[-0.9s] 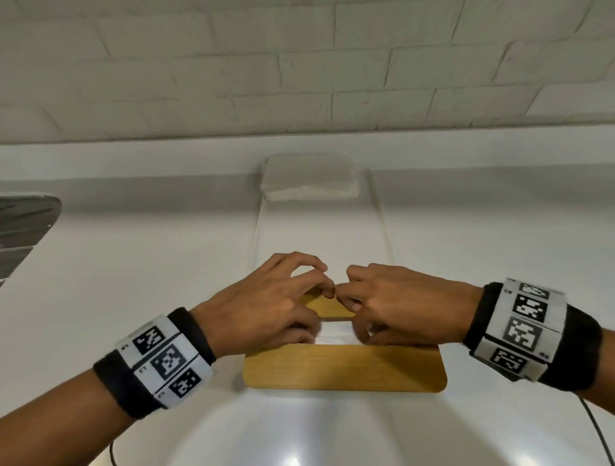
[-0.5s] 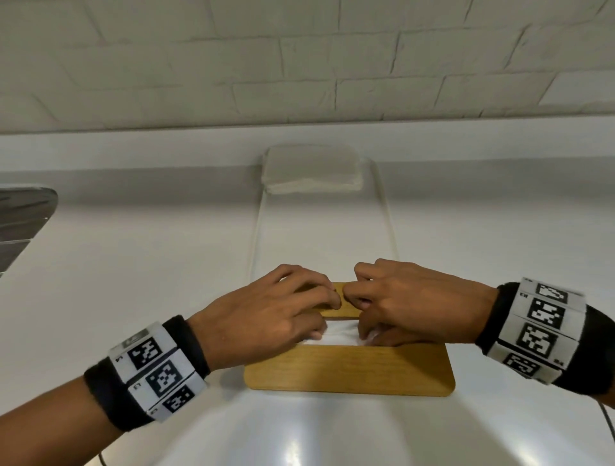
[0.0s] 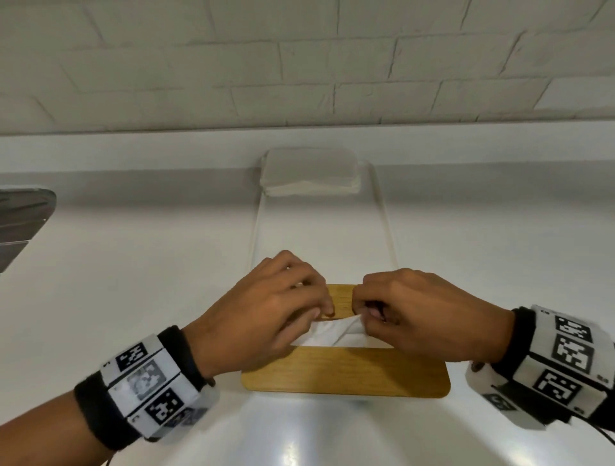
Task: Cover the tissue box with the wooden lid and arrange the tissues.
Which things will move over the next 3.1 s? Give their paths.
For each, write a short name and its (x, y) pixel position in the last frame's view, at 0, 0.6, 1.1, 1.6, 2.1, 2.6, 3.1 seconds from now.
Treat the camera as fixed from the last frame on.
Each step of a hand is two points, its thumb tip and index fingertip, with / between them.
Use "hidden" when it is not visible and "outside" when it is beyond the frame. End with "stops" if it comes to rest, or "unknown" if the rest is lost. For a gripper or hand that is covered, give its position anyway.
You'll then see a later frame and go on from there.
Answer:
white tissue: (336, 331) (353, 326) (357, 324) (344, 318) (337, 318) (337, 318) (343, 327)
left hand: (325, 316)/(331, 315) (322, 320)/(306, 321) (315, 349)/(285, 345) (314, 296)/(293, 301) (280, 309)/(279, 317) (281, 305)/(279, 312) (283, 314)/(272, 319)
right hand: (364, 314)/(373, 321) (381, 322)/(374, 322) (393, 304)/(372, 309) (371, 338)/(381, 328) (390, 310)/(367, 316) (392, 311)/(376, 315) (413, 310)/(390, 309)

